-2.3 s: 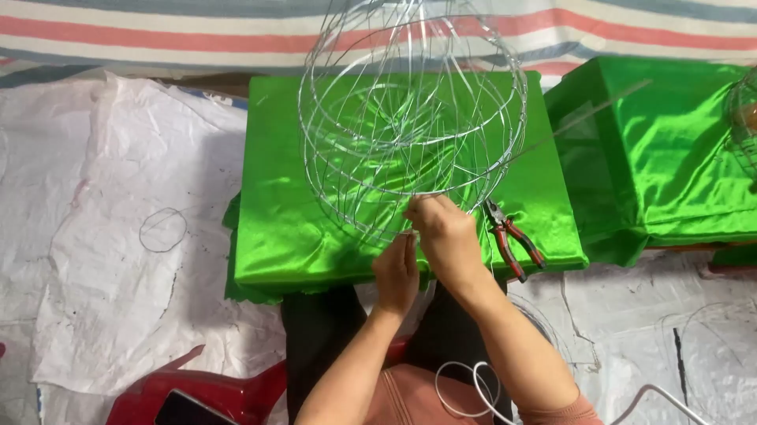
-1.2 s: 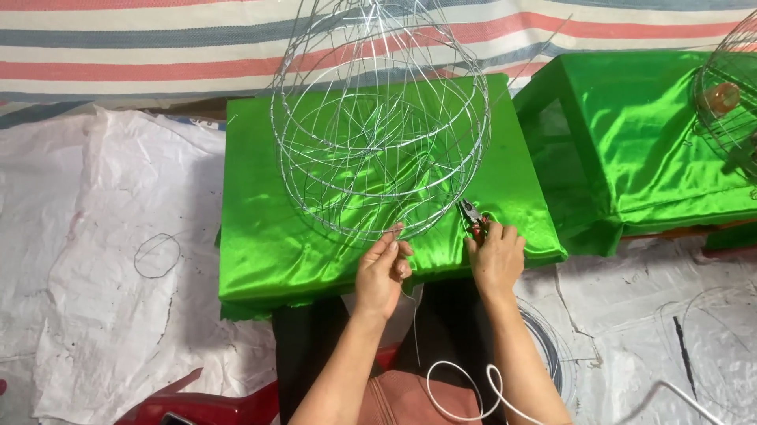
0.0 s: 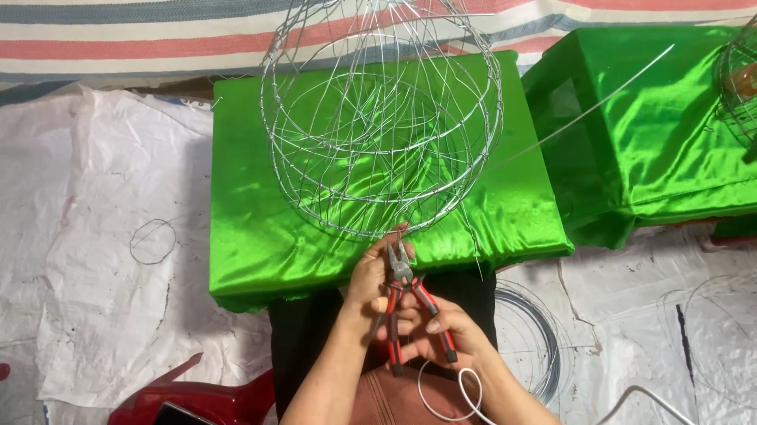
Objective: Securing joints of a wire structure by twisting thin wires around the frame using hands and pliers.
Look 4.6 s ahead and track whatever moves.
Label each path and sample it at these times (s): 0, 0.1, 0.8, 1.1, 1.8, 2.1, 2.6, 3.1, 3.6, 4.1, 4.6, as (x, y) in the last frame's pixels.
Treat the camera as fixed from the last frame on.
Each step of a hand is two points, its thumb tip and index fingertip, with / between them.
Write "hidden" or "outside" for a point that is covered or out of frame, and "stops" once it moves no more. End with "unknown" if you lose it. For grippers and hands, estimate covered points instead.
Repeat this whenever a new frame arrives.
red and black pliers: (407, 295) (409, 290) (407, 283) (402, 284) (453, 253) (447, 246) (452, 248) (437, 240) stops
left hand: (402, 252)/(407, 226) (398, 250)/(405, 230) (395, 244)/(404, 227) (393, 245)/(403, 228) (386, 242)/(399, 244) (384, 237)/(395, 234) (397, 247)/(405, 239) (387, 248)/(398, 241) stops
right hand: (429, 332)/(390, 304) (429, 326)/(392, 293) (420, 309)/(407, 294) (403, 311)/(407, 299) (458, 265)/(459, 253) (446, 252)/(447, 233) (451, 256)/(460, 243) (448, 245)/(444, 229) (454, 234)/(456, 243) (466, 231)/(443, 220) (448, 232)/(451, 227)

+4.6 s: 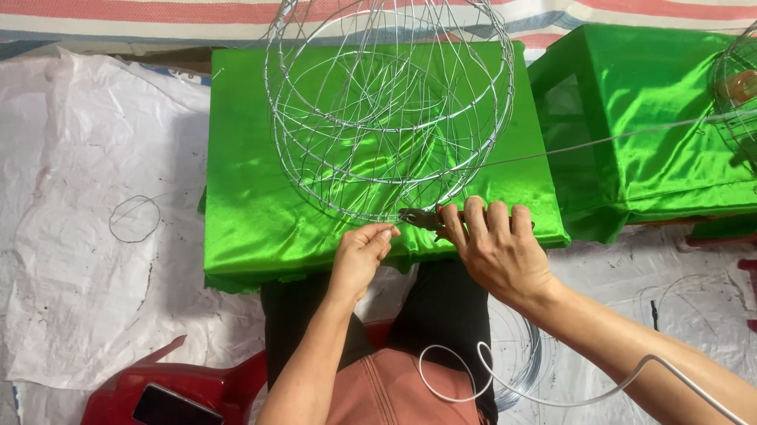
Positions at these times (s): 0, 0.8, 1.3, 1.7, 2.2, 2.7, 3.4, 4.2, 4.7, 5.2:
silver wire cage frame: (389, 99) (385, 86) (393, 83) (392, 83) (399, 75) (399, 75) (417, 60) (419, 58) (402, 73) (404, 74)
red and black pliers: (447, 221) (484, 242) (495, 195) (504, 196) stops
left hand: (388, 233)/(398, 229) (389, 228)/(399, 225) (394, 230)/(405, 226) (398, 233)/(410, 230) (437, 180)/(440, 168) (442, 171)/(443, 165) (441, 196)/(437, 168) (457, 199)/(452, 187) (447, 197)/(438, 203) (432, 184)/(445, 160)
right hand: (460, 219)/(462, 214) (491, 255)/(507, 234) (483, 213)/(508, 192) (422, 202)/(415, 188) (417, 196)/(412, 206) (411, 218)/(416, 189) (461, 136)/(470, 109) (475, 175)/(479, 164) (429, 151)/(449, 173) (446, 154)/(451, 139)

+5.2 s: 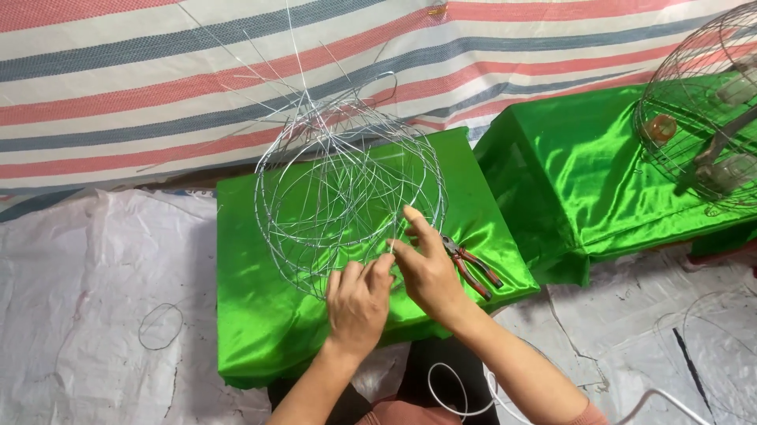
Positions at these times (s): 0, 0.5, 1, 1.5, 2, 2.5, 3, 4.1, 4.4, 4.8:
left hand: (390, 274)/(391, 257) (371, 270)/(384, 253) (370, 267)/(378, 246) (381, 275)/(378, 266) (386, 272)/(380, 265) (392, 282)/(386, 275) (375, 276)/(385, 272) (385, 268)/(376, 278) (378, 267)/(372, 258) (384, 272)/(367, 284)
right hand: (394, 250)/(394, 238) (391, 264)/(383, 256) (380, 257)/(378, 248) (386, 278)/(376, 258) (392, 314)/(387, 298) (399, 346)/(383, 349) (396, 252)/(387, 265) (373, 243)/(366, 233) (371, 239)/(372, 230) (366, 234)/(364, 226)

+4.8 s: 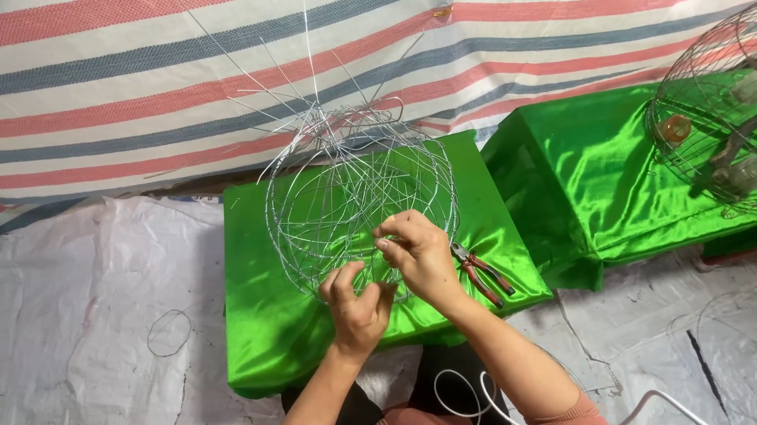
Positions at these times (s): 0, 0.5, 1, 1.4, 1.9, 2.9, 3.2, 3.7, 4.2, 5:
silver wire cage frame: (361, 205) (363, 205) (363, 200) (359, 202) (344, 196) (355, 202) (358, 204) (359, 202) (362, 204) (355, 204)
left hand: (396, 281)/(379, 293) (394, 277)/(381, 291) (393, 271)/(381, 291) (397, 275)/(379, 292) (401, 280)/(365, 268) (373, 266)/(358, 239) (389, 261)/(362, 257) (394, 261)/(364, 247) (401, 263)/(364, 258) (390, 256)/(363, 253)
right hand: (378, 242)/(375, 235) (385, 278)/(393, 262) (388, 263)/(401, 261) (392, 258)/(407, 276) (371, 243)/(373, 235) (382, 285)/(371, 281) (373, 284)/(374, 293) (383, 290)/(381, 279) (373, 230)/(374, 204) (424, 255)/(422, 242)

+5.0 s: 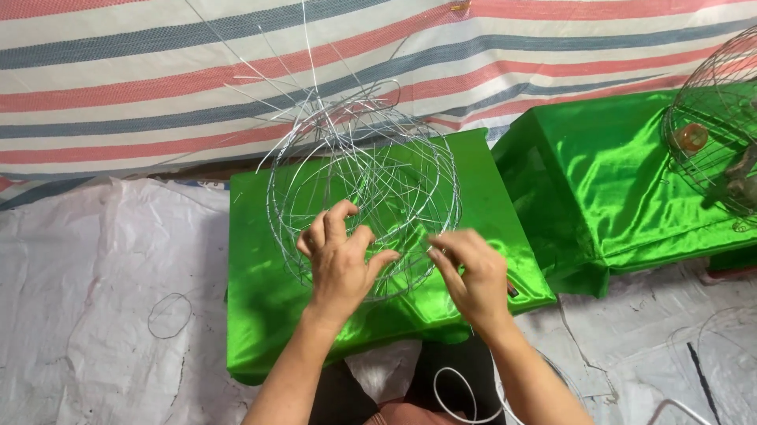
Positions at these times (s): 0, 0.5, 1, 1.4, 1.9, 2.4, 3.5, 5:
red and black pliers: (510, 287) (480, 265) (479, 261) (498, 300) (393, 324) (397, 324) (407, 319) (473, 282)
left hand: (395, 251)/(368, 246) (390, 239)/(368, 236) (401, 244)/(371, 226) (400, 249)/(371, 229) (401, 258)/(375, 235) (397, 256)/(376, 235) (389, 259)/(376, 276) (359, 306)/(367, 294)
right hand: (430, 251)/(429, 239) (477, 286)/(490, 278) (475, 270)/(486, 271) (495, 333)/(496, 322) (406, 372)/(383, 341) (413, 368)/(400, 344) (423, 353)/(411, 339) (440, 307)/(444, 293)

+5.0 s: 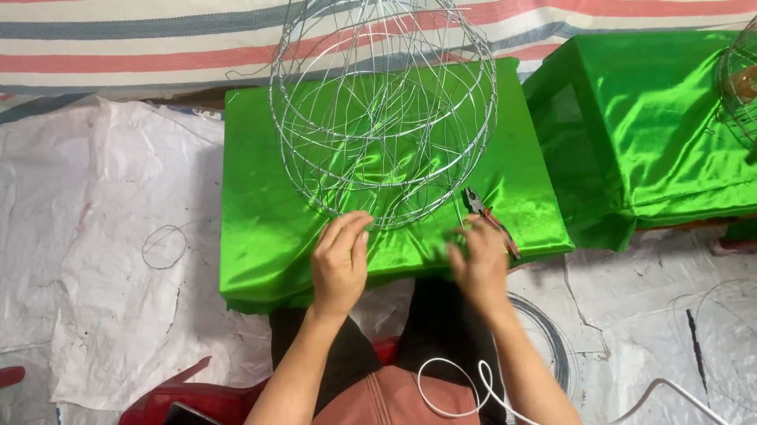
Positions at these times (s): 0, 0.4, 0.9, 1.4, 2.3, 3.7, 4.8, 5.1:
silver wire cage frame: (382, 112) (381, 105) (369, 88) (361, 79) (340, 104) outside (359, 29) (353, 32)
left hand: (363, 232)/(372, 220) (384, 241)/(392, 212) (383, 207)/(396, 180) (367, 203)/(373, 195) (359, 202)/(353, 200) (246, 34)/(243, 39) (372, 117)/(360, 125) (363, 133)/(354, 129)
right hand: (449, 246)/(455, 231) (383, 237)/(380, 223) (390, 223)/(389, 211) (381, 231)/(381, 214) (368, 270)/(374, 251) (492, 113)/(512, 101) (422, 136)/(428, 113) (410, 100)/(408, 92)

